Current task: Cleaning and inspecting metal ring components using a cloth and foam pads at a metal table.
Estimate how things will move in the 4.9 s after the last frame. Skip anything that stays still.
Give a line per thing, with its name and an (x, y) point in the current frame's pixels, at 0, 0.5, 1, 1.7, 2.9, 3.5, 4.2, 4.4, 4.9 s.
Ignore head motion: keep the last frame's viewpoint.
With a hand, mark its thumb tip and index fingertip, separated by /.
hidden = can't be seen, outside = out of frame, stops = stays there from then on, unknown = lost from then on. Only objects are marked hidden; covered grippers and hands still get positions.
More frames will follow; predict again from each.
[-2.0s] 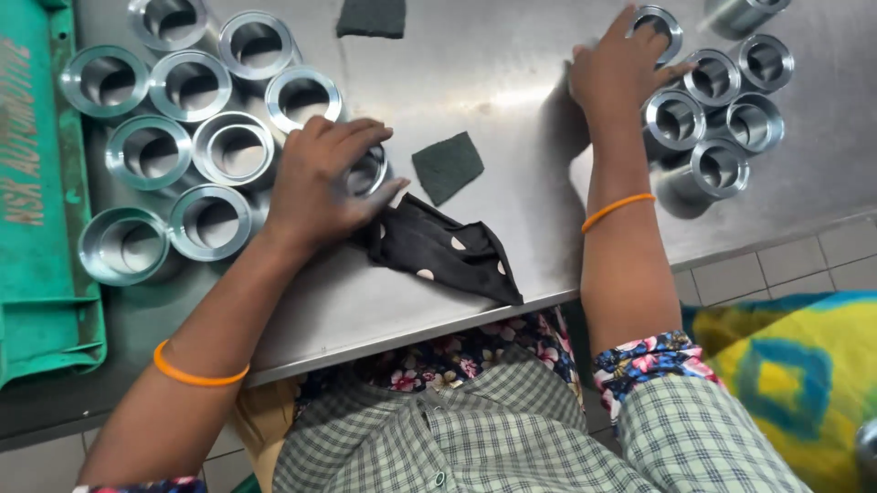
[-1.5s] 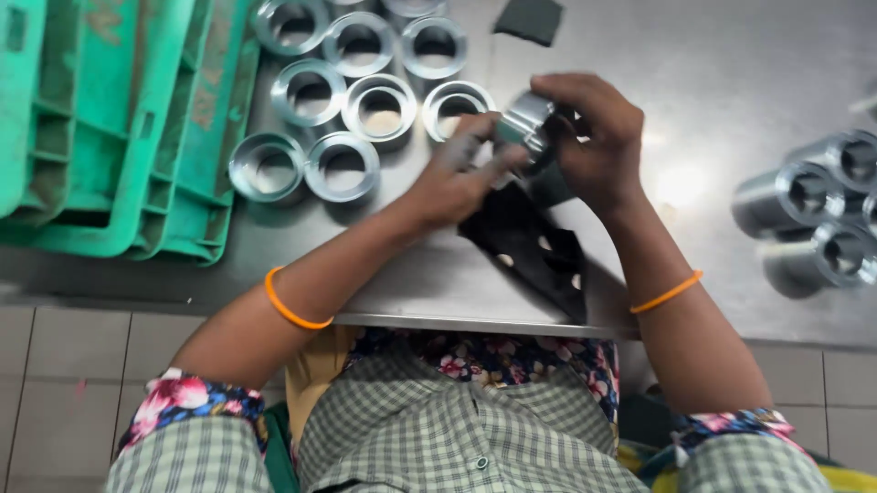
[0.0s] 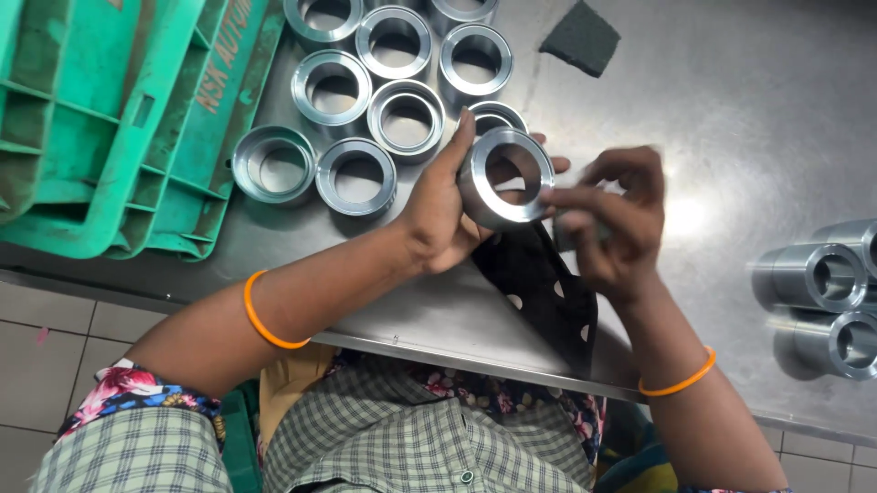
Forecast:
shiny steel ring: (508, 177) (445, 167) (437, 190) (464, 232) (50, 147) outside stops
shiny steel ring: (273, 164) (273, 164) (273, 164) (273, 164) (273, 164) (122, 203) (265, 121) (285, 107) outside
shiny steel ring: (356, 177) (356, 177) (356, 177) (405, 211) outside outside stops
shiny steel ring: (330, 89) (330, 89) (330, 89) (330, 89) (330, 89) (330, 89) (236, 95) (265, 84) outside
shiny steel ring: (406, 120) (406, 120) (406, 120) (406, 120) (406, 120) (287, 148) outside outside outside
shiny steel ring: (493, 119) (493, 119) (493, 119) (542, 133) outside outside stops
shiny steel ring: (476, 58) (476, 58) (476, 58) (476, 58) outside outside stops
shiny steel ring: (466, 5) (466, 5) (466, 5) (466, 5) (466, 5) (466, 5) (426, 28) (426, 24) outside
left hand: (456, 112)/(536, 139) (494, 183)/(461, 111) (461, 223)/(458, 157) (411, 249)/(433, 198) (10, 79)/outside (205, 277)/(166, 212) (303, 181)/(295, 160) (330, 148)/(317, 133) (100, 212)/(103, 146)
right hand: (545, 221)/(543, 190) (479, 218)/(491, 206) (522, 239)/(485, 220) (536, 179)/(541, 155) outside (231, 105)/(226, 76) (409, 47)/(420, 20) (406, 61)/(416, 21) outside

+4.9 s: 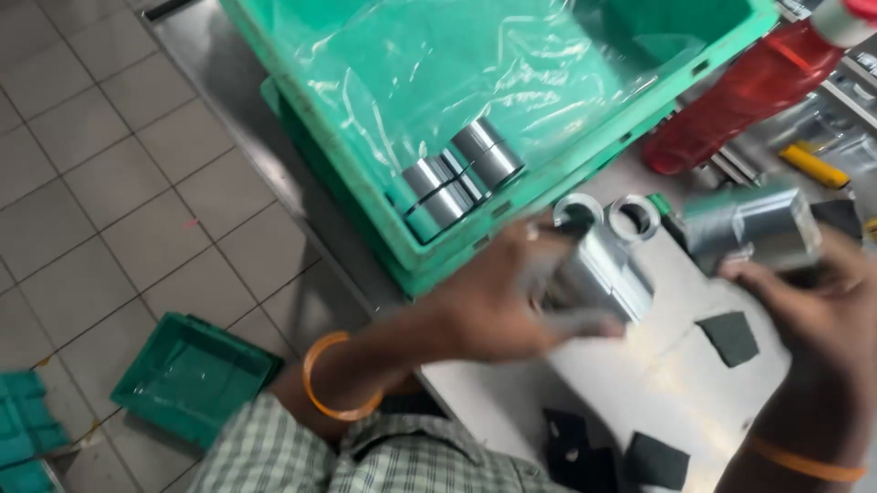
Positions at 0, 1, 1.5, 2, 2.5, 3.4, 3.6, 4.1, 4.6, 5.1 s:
shiny steel ring: (586, 267) (367, 143) (367, 143) (367, 143) hidden hidden hidden hidden hidden hidden
shiny steel ring: (619, 294) (383, 166) (383, 166) (383, 166) hidden hidden hidden hidden hidden hidden
shiny steel ring: (778, 229) (420, 104) (420, 104) (420, 104) (420, 104) hidden hidden hidden hidden hidden
shiny steel ring: (603, 269) (609, 264) (626, 216) (651, 242) (451, 59) hidden hidden hidden hidden hidden
shiny steel ring: (577, 214) (574, 218) (574, 280) (353, 134) (399, 139) hidden hidden hidden hidden hidden
shiny steel ring: (715, 230) (437, 126) (437, 126) (437, 126) (437, 126) hidden hidden hidden hidden hidden
shiny steel ring: (633, 218) (633, 218) (595, 225) (630, 246) (439, 65) hidden hidden hidden hidden hidden
left hand: (617, 345)/(596, 296) (564, 275)/(570, 249) (577, 299)/(570, 274) (364, 99)/(359, 97) (516, 224)/(481, 222) outside outside (713, 489)/(707, 477) outside outside
right hand: (722, 266)/(735, 259) (597, 287)/(625, 269) (611, 238)/(629, 227) (616, 245)/(624, 243) (418, 99)/(419, 44) outside outside outside/(784, 491) (720, 482)/(714, 453) (712, 481)/(695, 461)

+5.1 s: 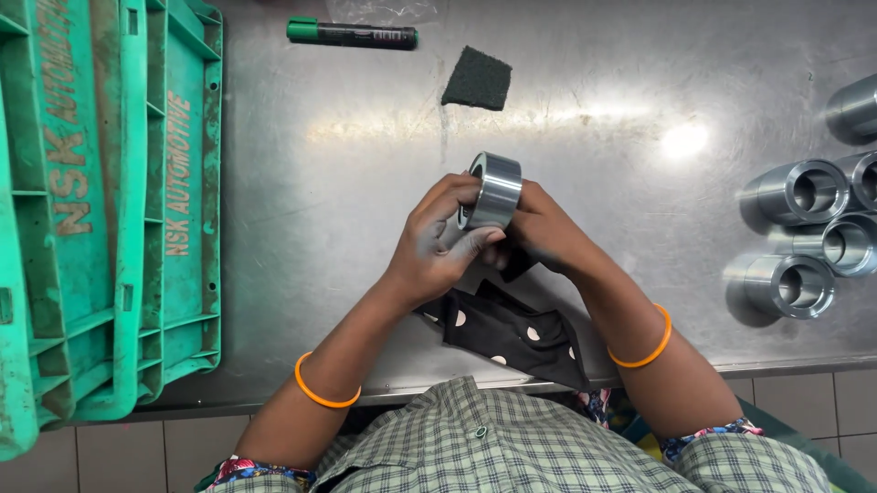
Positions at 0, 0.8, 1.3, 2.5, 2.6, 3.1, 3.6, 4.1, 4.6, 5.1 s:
shiny steel ring: (492, 192) (504, 333) (504, 318) (501, 297) (502, 292) (507, 262) (506, 216) (487, 213) (511, 309) (506, 311)
dark green scouring pad: (517, 262) (506, 243) (485, 262) hidden hidden (533, 270) (533, 270) (528, 244) (523, 216) (486, 274)
left hand: (501, 238)/(495, 204) (524, 370)/(509, 346) (512, 345)/(511, 302) (502, 333)/(504, 278) (496, 317)/(503, 279) (516, 297)/(512, 276) (513, 272)/(509, 245) (506, 261)/(497, 211) (529, 346)/(514, 309) (523, 327)/(509, 280)
right hand: (494, 197)/(477, 192) (483, 217)/(497, 217) (494, 255)/(472, 230) (461, 263)/(437, 252) (434, 305)/(401, 287) (537, 184)/(524, 161) (503, 226)/(488, 191) (500, 221)/(493, 253) (533, 160)/(517, 171) (466, 265)/(447, 248)

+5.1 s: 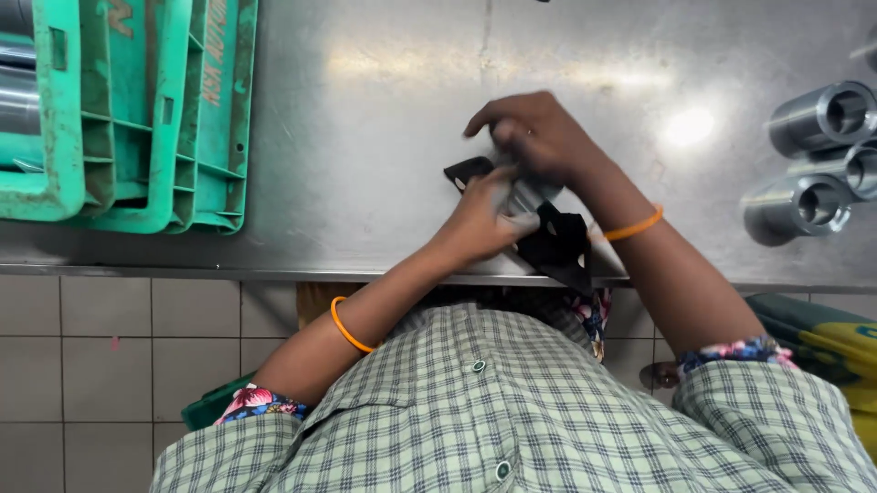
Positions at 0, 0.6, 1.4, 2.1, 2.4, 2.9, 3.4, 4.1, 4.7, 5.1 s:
shiny steel ring: (521, 200) (502, 197) (506, 167) (510, 135) (519, 93) (519, 95) (489, 82) (466, 111) (352, 79) (352, 79)
shiny steel ring: (825, 118) (825, 118) (825, 118) (825, 118) (825, 118) (825, 118) (825, 118) (825, 118) (627, 46) (531, 85)
dark green scouring pad: (510, 153) hidden hidden hidden hidden hidden (587, 121) stops
left hand: (536, 214)/(526, 172) (508, 220)/(511, 192) (520, 216)/(514, 193) (529, 154)/(529, 139) (536, 124)/(538, 105) (530, 129)/(524, 94) (454, 58)/(483, 75) (493, 90)/(465, 40) (495, 94)/(488, 61) (539, 129)/(538, 101)
right hand: (497, 128)/(473, 131) (439, 156)/(446, 123) (424, 204)/(422, 172) (511, 86)/(505, 54) (518, 111)/(500, 92) (512, 81)/(518, 38) (507, 86)/(496, 73) (540, 122)/(541, 121) (616, 73)/(633, 27) (529, 97)/(511, 70)

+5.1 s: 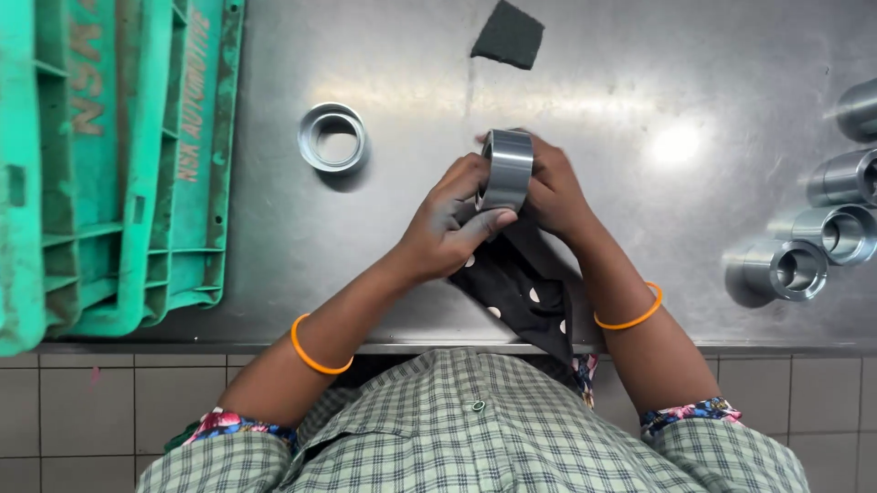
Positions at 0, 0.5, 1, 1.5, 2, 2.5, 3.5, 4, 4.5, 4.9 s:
shiny steel ring: (506, 171) (513, 148) (467, 139) (464, 178) (421, 165) (403, 109) stops
shiny steel ring: (778, 273) (778, 273) (778, 273) (778, 273) (796, 299) (510, 166) (518, 153) (522, 201) (532, 236) (528, 214)
dark green scouring pad: (548, 237) (548, 237) (548, 237) (548, 237) (548, 237) (548, 237) hidden hidden (516, 210) (510, 191)
left hand: (512, 217)/(514, 183) (516, 201)/(510, 164) (410, 121)/(469, 133) (440, 128)/(477, 129) (452, 174)/(450, 142) (479, 168)/(496, 173) (525, 190)/(524, 155) (533, 231)/(528, 214) (552, 269)/(538, 241) (547, 242)/(529, 219)
right hand: (510, 167)/(493, 140) (499, 157)/(496, 120) (488, 172)/(488, 121) (477, 253)/(453, 212) (747, 309)/(784, 304) (516, 177)/(521, 154) (529, 134)/(518, 100) (502, 140)/(506, 138) (506, 182)/(479, 172) (501, 147)/(476, 154)

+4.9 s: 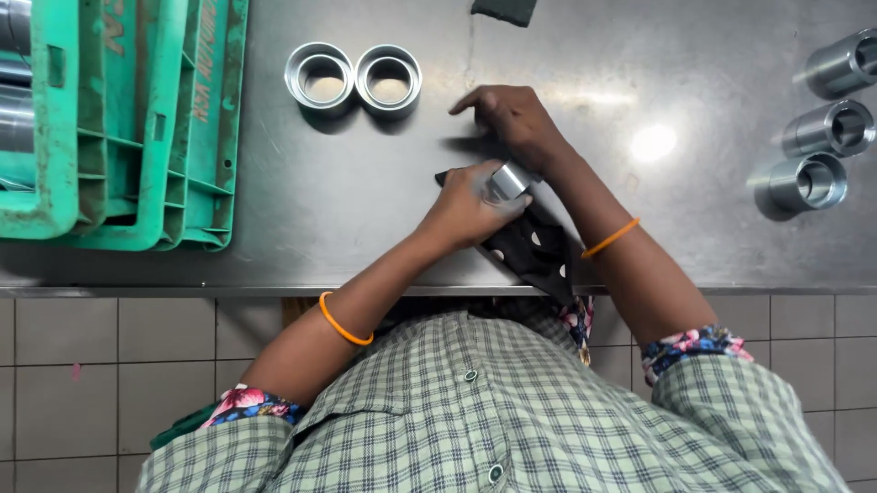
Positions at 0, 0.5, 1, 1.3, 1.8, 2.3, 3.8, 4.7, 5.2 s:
shiny steel ring: (508, 182) (503, 184) (498, 185) (505, 104) (523, 77) (505, 71) (418, 62) (421, 55) (421, 55)
shiny steel ring: (803, 185) (803, 185) (803, 185) (803, 185) (803, 185) (803, 185) (634, 117) (504, 90) (483, 62)
dark green scouring pad: (492, 144) (506, 142) (520, 140) (528, 139) stops
left hand: (527, 201)/(510, 184) (519, 209)/(509, 185) (511, 206)/(505, 172) (518, 131)/(519, 122) (525, 121)/(524, 91) (506, 99)/(509, 94) (482, 99)/(474, 69) (516, 122)/(510, 93) (437, 43)/(476, 53)
right hand: (483, 104)/(459, 119) (435, 158)/(427, 140) (458, 129)/(449, 133) (564, 58)/(554, 33) (513, 87)/(505, 50) (517, 66)/(509, 24) (650, 117)/(663, 77) (504, 78)/(505, 33) (506, 68)/(491, 62)

